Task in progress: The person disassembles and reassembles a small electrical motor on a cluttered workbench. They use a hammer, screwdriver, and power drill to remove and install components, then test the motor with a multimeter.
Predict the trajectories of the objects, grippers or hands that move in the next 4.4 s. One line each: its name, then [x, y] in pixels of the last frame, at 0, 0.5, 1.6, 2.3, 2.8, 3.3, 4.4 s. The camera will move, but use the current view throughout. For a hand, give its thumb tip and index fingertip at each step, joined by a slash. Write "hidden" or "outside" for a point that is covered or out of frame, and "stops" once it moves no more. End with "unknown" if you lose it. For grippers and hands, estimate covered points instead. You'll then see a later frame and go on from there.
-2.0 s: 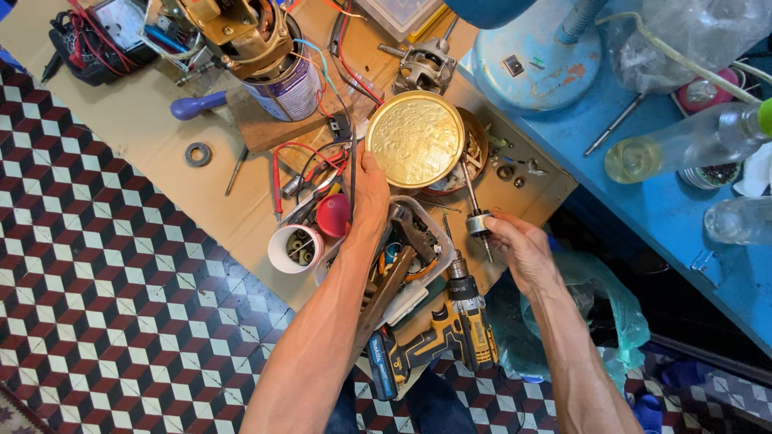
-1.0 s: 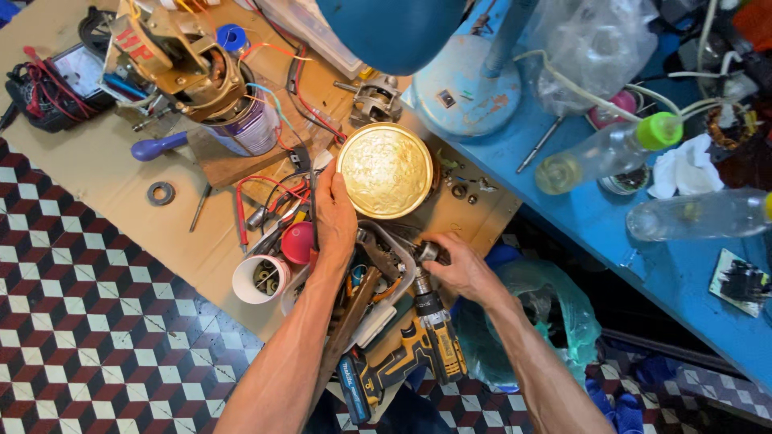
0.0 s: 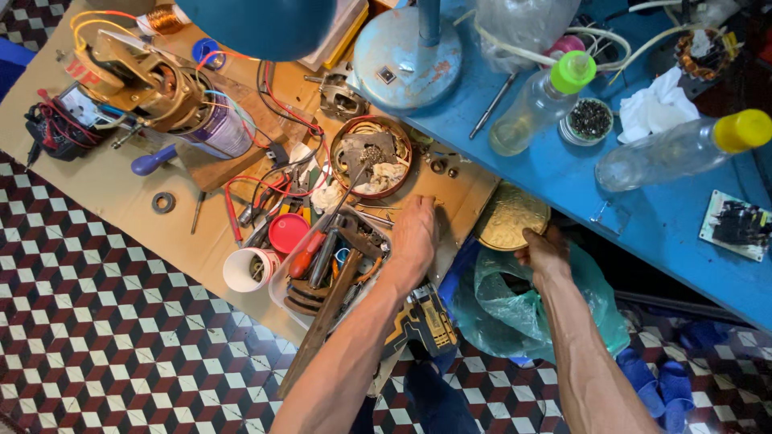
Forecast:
round gold tin lid: [511, 217] [488, 232] stops
small metal nuts and washers: [442, 165] [442, 165] [442, 165] hidden hidden hidden [499, 226]
left hand: [429, 216]/[432, 199] [435, 230]/[435, 196] [467, 243]/[479, 210] [456, 154]/[420, 125] [460, 157]/[458, 145] [470, 165]/[466, 162] [480, 207]/[464, 181]
right hand: [520, 221]/[526, 215] [494, 236]/[494, 235] [489, 245]/[489, 242] [497, 244]/[497, 246] [499, 245]/[495, 245] [499, 241]/[496, 242] [491, 243]/[490, 241]

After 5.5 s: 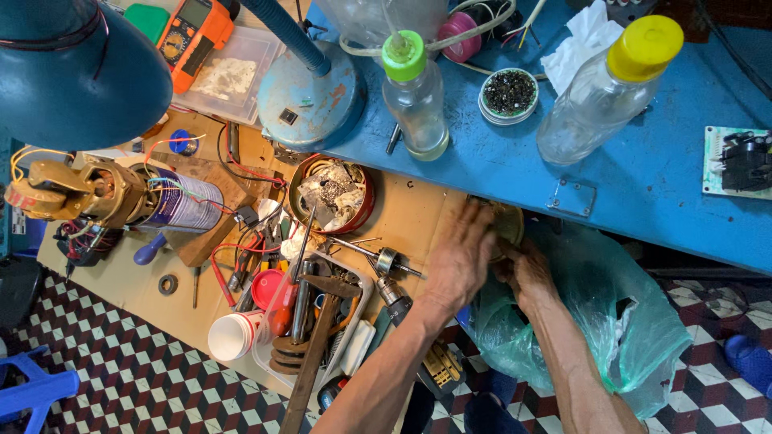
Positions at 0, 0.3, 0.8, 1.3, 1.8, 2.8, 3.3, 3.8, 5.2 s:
round gold tin lid: [502, 228] [490, 231] [492, 231] [490, 232] [493, 235] [515, 242] [494, 269] [357, 191] [258, 213]
small metal nuts and washers: [483, 224] [482, 225] [485, 227] [482, 229] [485, 231] [504, 238] [488, 253] [392, 193] hidden
left hand: [487, 236]/[478, 205] [454, 196]/[441, 173] [463, 201]/[466, 188] [421, 197]/[414, 183] [433, 203]/[435, 194] [460, 241]/[452, 233] [411, 310]/[407, 307] [277, 326]/[286, 317] [328, 195]/[336, 198]
right hand: [501, 240]/[499, 234] [501, 238]/[499, 236] [503, 242]/[503, 240] [501, 243]/[499, 241] [506, 250]/[505, 250] [534, 257]/[534, 256] [529, 286]/[526, 281] [417, 207]/[419, 204] [415, 363]/[445, 353]

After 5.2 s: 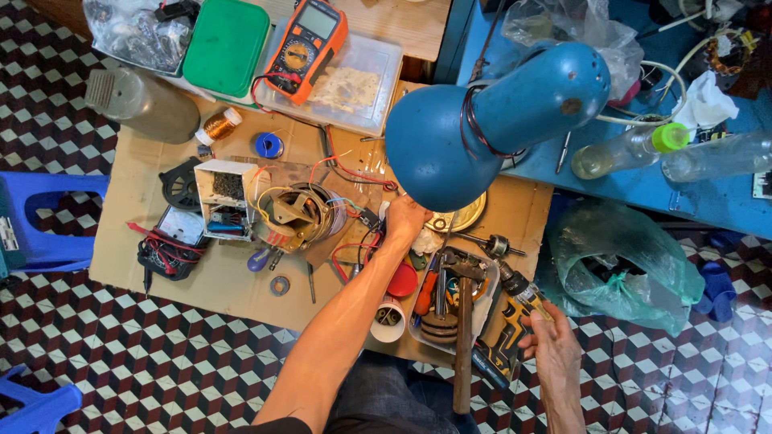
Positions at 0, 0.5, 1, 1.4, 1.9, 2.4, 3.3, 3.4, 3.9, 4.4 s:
yellow and black cordless drill: [521, 316] [521, 316] [521, 316] [521, 316] [521, 316] [535, 329] outside outside outside [361, 420]
left hand: [430, 191]/[434, 191] [470, 233]/[461, 195] [378, 363]/[381, 320] [233, 288]/[268, 297] [211, 235]/[244, 248] [187, 296]/[209, 298] [385, 405]/[426, 382] [372, 389]/[411, 373] [358, 374]/[392, 353] [371, 351]/[395, 346]
right hand: [535, 315]/[542, 305] [564, 321]/[581, 277] [506, 336]/[513, 315] [474, 370]/[482, 357] [519, 375]/[539, 368] [502, 332]/[511, 331] outside outside [348, 427]/[368, 413] [360, 422]/[377, 397]

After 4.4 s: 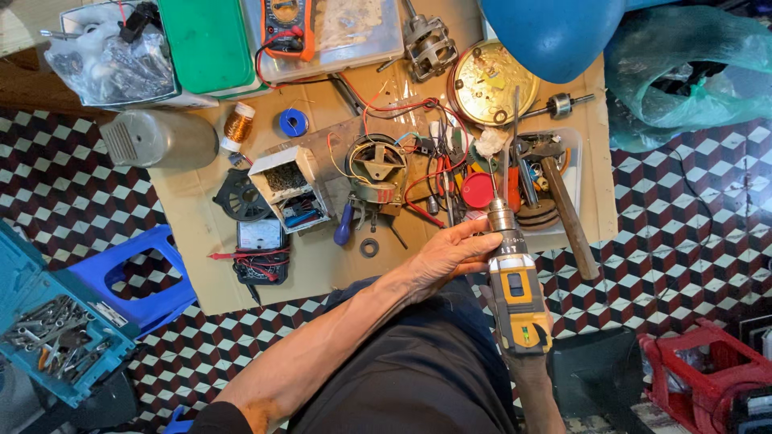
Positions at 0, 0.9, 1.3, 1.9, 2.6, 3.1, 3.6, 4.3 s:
yellow and black cordless drill: [519, 293] [530, 298] [528, 296] [529, 288] [557, 295] [570, 291] [578, 297] [553, 299]
left hand: [491, 238]/[505, 228] [489, 211]/[518, 220] [494, 214]/[518, 223] [490, 214]/[511, 223] [507, 224]/[525, 234] [517, 220]/[530, 228] [522, 226]/[544, 213] [516, 221]/[538, 222]
right hand: [500, 305]/[504, 280] [498, 316]/[510, 297] [502, 317]/[503, 303] [507, 314]/[501, 303] [506, 301]/[500, 292] [513, 292]/[516, 271] [506, 295]/[499, 290] [511, 305]/[530, 281]

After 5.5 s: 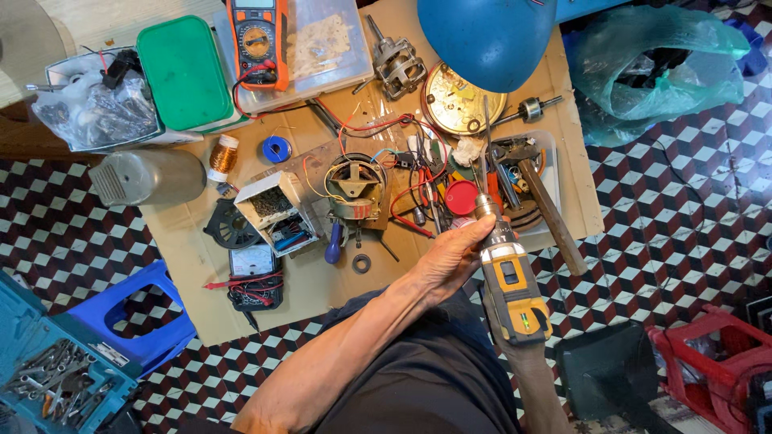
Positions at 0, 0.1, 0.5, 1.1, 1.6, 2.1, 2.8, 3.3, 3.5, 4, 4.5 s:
yellow and black cordless drill: [511, 283] [511, 283] [514, 286] [524, 284] [505, 299] [508, 291] [504, 304] [503, 314] [498, 310] [530, 231] [511, 204]
left hand: [486, 218]/[505, 223] [487, 218]/[504, 223] [493, 220]/[505, 227] [497, 226]/[519, 235] [499, 190]/[501, 218] [493, 191]/[491, 214] [499, 203]/[487, 223] [509, 212]/[491, 231] [507, 207]/[493, 226] [354, 223]/[329, 213] [378, 205]/[330, 163]
right hand: [488, 301]/[486, 294] [488, 295]/[490, 284] [485, 298]/[490, 287] [512, 305]/[505, 288] [497, 297]/[511, 265] [488, 290]/[501, 260] [491, 305]/[505, 277] [484, 296]/[496, 269] [485, 292]/[498, 265] [502, 265]/[509, 237] [496, 252]/[500, 226]

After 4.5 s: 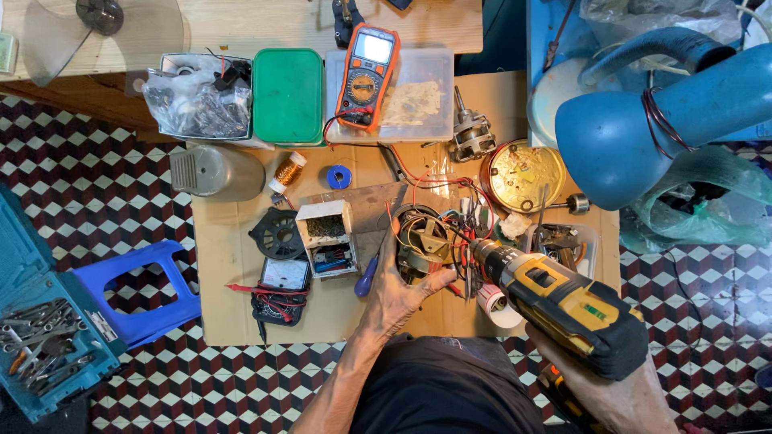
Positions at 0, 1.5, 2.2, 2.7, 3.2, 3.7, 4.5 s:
yellow and black cordless drill: [562, 304] [558, 263] [546, 265] [552, 259] [552, 262] [589, 242] [540, 213]
left hand: [447, 277]/[402, 220] [439, 270]/[403, 213] [460, 273]/[405, 211] [456, 272]/[402, 213] [457, 273]/[405, 215] [451, 258]/[396, 199] [452, 258]/[410, 198]
right hand: [539, 345]/[546, 320] [553, 319]/[545, 293] [531, 304]/[520, 274] [554, 306]/[540, 285] [559, 303]/[540, 239] [553, 282]/[533, 223] [528, 257]/[515, 225]

